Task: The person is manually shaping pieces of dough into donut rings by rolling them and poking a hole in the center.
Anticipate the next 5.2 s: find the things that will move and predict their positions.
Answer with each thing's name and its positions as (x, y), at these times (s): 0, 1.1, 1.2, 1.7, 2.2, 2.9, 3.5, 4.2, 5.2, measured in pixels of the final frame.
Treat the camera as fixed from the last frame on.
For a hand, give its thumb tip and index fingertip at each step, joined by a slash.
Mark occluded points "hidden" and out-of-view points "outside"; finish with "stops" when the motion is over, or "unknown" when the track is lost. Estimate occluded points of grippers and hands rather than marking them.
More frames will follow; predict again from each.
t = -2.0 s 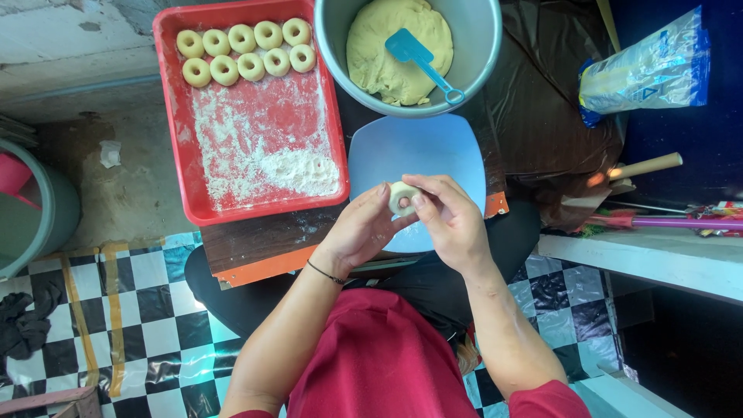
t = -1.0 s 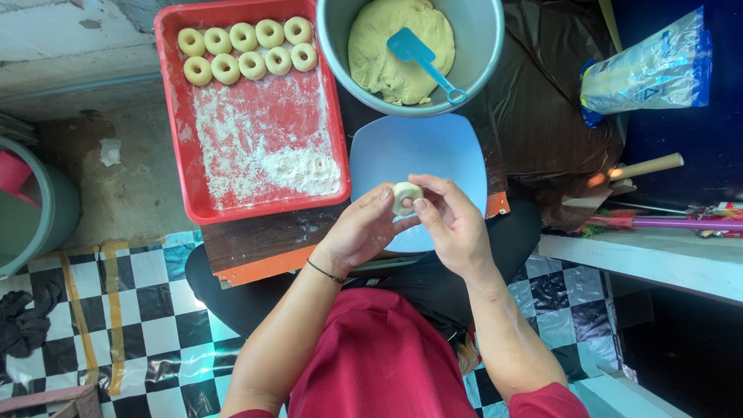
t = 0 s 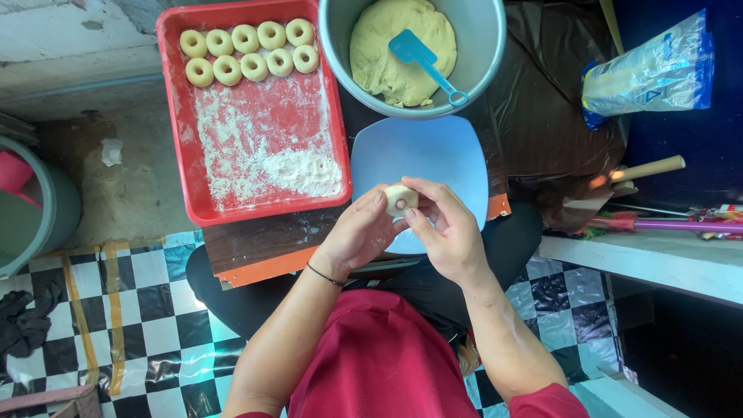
left hand: (383, 195)/(398, 207) (386, 189)/(406, 205) (386, 193)/(406, 200) (385, 194)/(402, 207) (382, 189)/(403, 204) (379, 189)/(400, 201) (374, 173)/(405, 180) (378, 179)/(416, 190) (394, 201)/(403, 210)
right hand: (409, 209)/(406, 181) (414, 205)/(403, 189) (417, 204)/(406, 187) (410, 208)/(406, 179) (417, 203)/(412, 182) (410, 205)/(402, 185) (390, 223)/(385, 202) (410, 205)/(403, 184) (412, 208)/(408, 192)

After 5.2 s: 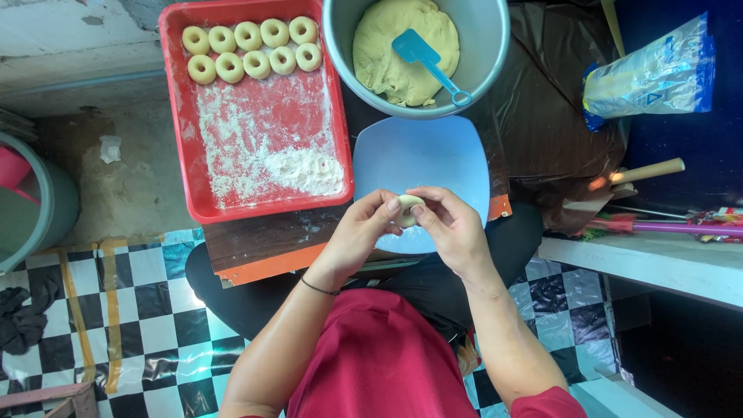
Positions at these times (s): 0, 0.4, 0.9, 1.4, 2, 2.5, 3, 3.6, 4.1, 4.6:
left hand: (396, 200)/(405, 210) (391, 201)/(408, 211) (386, 201)/(403, 210) (388, 200)/(411, 209) (386, 197)/(407, 207) (391, 197)/(409, 201) (388, 200)/(401, 208) (389, 193)/(410, 203) (377, 188)/(403, 204) (381, 194)/(400, 201)

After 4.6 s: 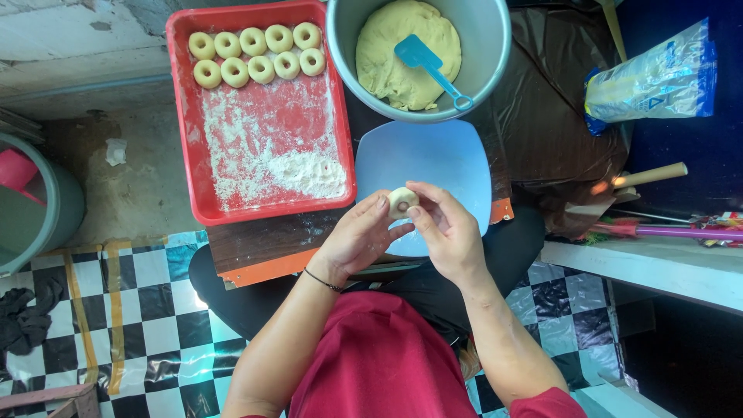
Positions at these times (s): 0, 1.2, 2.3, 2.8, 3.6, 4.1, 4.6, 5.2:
small dough ring: (402, 203) (403, 205) (402, 207) (394, 205) (391, 208) (389, 209) (436, 168) (430, 174)
left hand: (384, 197)/(402, 204) (403, 202)/(404, 208) (402, 204)/(401, 206) (372, 174)/(409, 169) (395, 180)/(413, 193) (374, 174)/(414, 166) (383, 195)/(390, 191) (366, 221)/(361, 223)
right hand: (413, 209)/(410, 185) (417, 204)/(411, 186) (412, 201)/(408, 184) (397, 203)/(400, 198) (391, 243)/(390, 231) (389, 211)/(391, 193) (434, 173)/(439, 158) (441, 188)/(431, 175)

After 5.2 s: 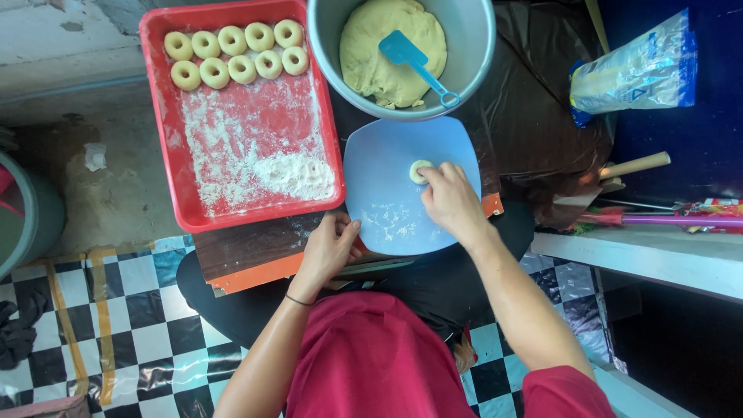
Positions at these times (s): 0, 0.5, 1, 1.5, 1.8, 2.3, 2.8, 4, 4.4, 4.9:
small dough ring: (420, 172) (420, 170) (403, 165) (412, 155) (412, 155) (411, 155) (413, 168) (410, 169) (402, 186) (412, 158)
right hand: (431, 186)/(421, 173) (430, 185)/(422, 174) (423, 184)/(406, 164) (398, 172)/(416, 135) (390, 175)/(398, 142) (402, 174)/(408, 158) (407, 176)/(415, 168) (416, 167)/(424, 152) (403, 187)/(404, 174) (425, 174)/(417, 162)

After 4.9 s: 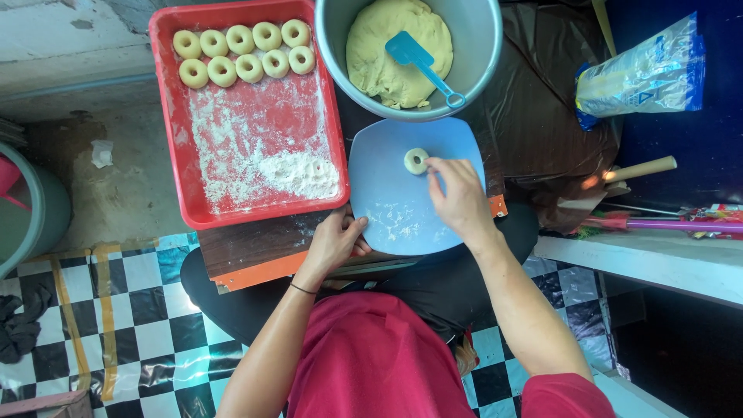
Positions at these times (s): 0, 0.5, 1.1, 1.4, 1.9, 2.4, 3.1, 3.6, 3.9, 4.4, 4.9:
small dough ring: (417, 160) (416, 161) (415, 164) (422, 165) (415, 169) (419, 169) (396, 208) (401, 219) (402, 223) (400, 224) (408, 222)
left hand: (364, 220)/(361, 218) (364, 221)/(360, 217) (364, 221)/(360, 218) (363, 220)/(361, 217) (364, 220)/(361, 218) (364, 221)/(361, 216) (386, 213)/(390, 204) (387, 225)/(395, 215) (387, 230)/(402, 222) (386, 228)/(404, 222) (391, 222)/(414, 218)
right hand: (430, 176)/(422, 164) (419, 184)/(417, 165) (411, 185)/(413, 168) (414, 185)/(422, 167) (413, 185)/(417, 170) (416, 184)/(422, 171) (399, 213)/(392, 209) (405, 214)/(401, 195) (409, 213)/(398, 198) (412, 215)/(402, 200) (422, 216)/(411, 198)

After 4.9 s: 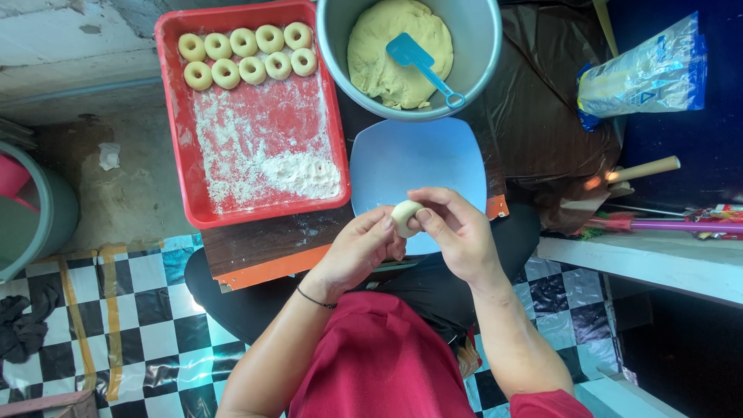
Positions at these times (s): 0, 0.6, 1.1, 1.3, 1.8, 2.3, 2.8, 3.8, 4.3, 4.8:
left hand: (389, 219)/(413, 215) (386, 211)/(411, 220) (382, 210)/(403, 219) (384, 210)/(408, 219) (381, 204)/(405, 222) (388, 207)/(412, 219) (383, 205)/(406, 218) (381, 203)/(400, 221) (385, 211)/(403, 218) (378, 203)/(401, 215)
right hand: (420, 213)/(409, 195) (423, 216)/(408, 201) (417, 217)/(412, 198) (419, 218)/(412, 197) (415, 221)/(404, 199) (415, 220)/(407, 205) (417, 219)/(408, 198) (409, 226)/(402, 202) stops

